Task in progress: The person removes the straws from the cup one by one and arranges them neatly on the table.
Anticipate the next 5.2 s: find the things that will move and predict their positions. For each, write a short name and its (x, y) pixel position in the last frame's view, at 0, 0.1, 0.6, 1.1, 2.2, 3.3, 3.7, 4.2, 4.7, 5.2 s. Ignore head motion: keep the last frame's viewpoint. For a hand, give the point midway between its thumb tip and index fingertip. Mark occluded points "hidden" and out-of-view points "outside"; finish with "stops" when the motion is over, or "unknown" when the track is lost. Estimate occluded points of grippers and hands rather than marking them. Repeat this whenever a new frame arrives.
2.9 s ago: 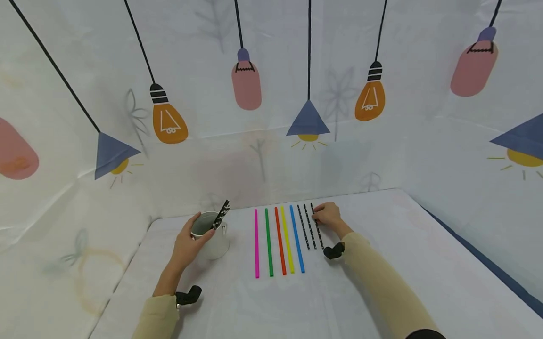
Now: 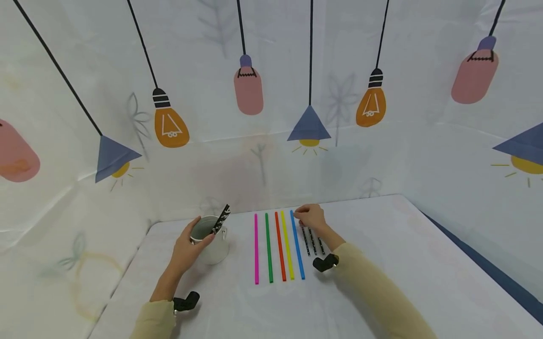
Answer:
black patterned straw: hidden hidden hidden hidden (218, 226) (310, 228) (322, 226) (332, 227) (328, 227) (325, 229)
right hand: (296, 215) (288, 215) (246, 223) (217, 234) (226, 215) (307, 205) (320, 205) (328, 208) (325, 211) (322, 214)

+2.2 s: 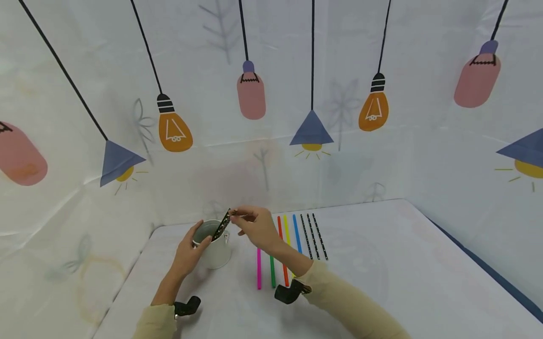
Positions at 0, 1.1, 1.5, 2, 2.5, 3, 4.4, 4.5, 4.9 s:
black patterned straw: (220, 229) (312, 231) (325, 229) (335, 231) (330, 231) (328, 233) stops
right hand: (228, 218) (309, 208) (323, 209) (331, 212) (328, 215) (325, 218) (323, 222) stops

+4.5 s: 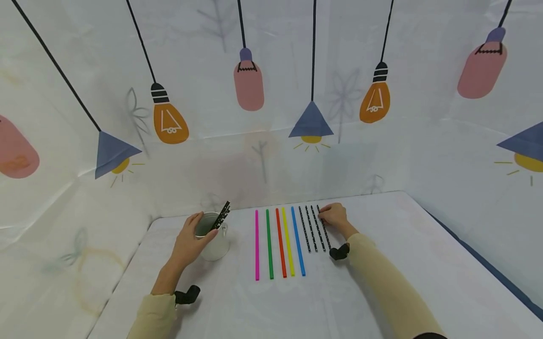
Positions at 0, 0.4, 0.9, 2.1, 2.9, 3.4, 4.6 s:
right hand: (322, 216) (323, 218) (323, 217) (322, 214) (269, 207) (235, 215) (231, 213)

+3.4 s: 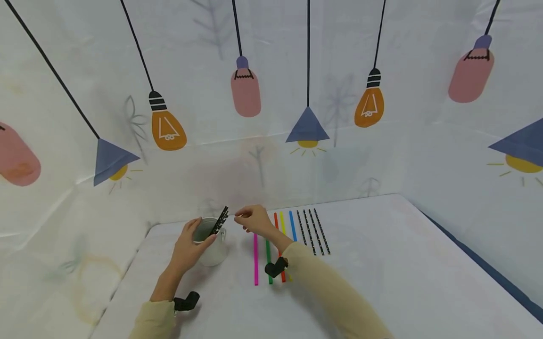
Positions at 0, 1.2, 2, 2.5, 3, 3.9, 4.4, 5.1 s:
black patterned straw: hidden (218, 227) (267, 212) (310, 214) (332, 211) (329, 224) (331, 226) (327, 229)
right hand: (233, 220) (228, 219) (283, 203) (324, 194) (344, 194) (330, 206) (328, 213) (324, 218)

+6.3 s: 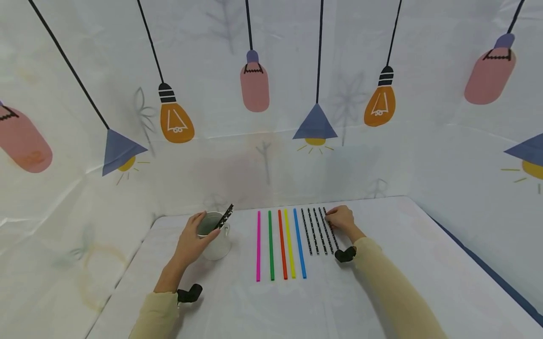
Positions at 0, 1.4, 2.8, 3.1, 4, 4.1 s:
right hand: (330, 219) (330, 219) (316, 206) (293, 203) (233, 217) (231, 218)

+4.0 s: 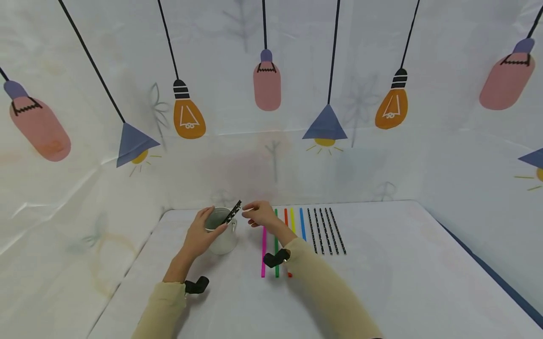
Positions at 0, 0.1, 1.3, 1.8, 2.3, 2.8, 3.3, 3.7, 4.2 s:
black patterned straw: hidden hidden (231, 216) (244, 211) (280, 222) (318, 232) (351, 231) (353, 223) (350, 225)
right hand: (241, 214) (238, 215) (236, 212) (251, 207) (282, 208) (319, 213) (344, 211) stops

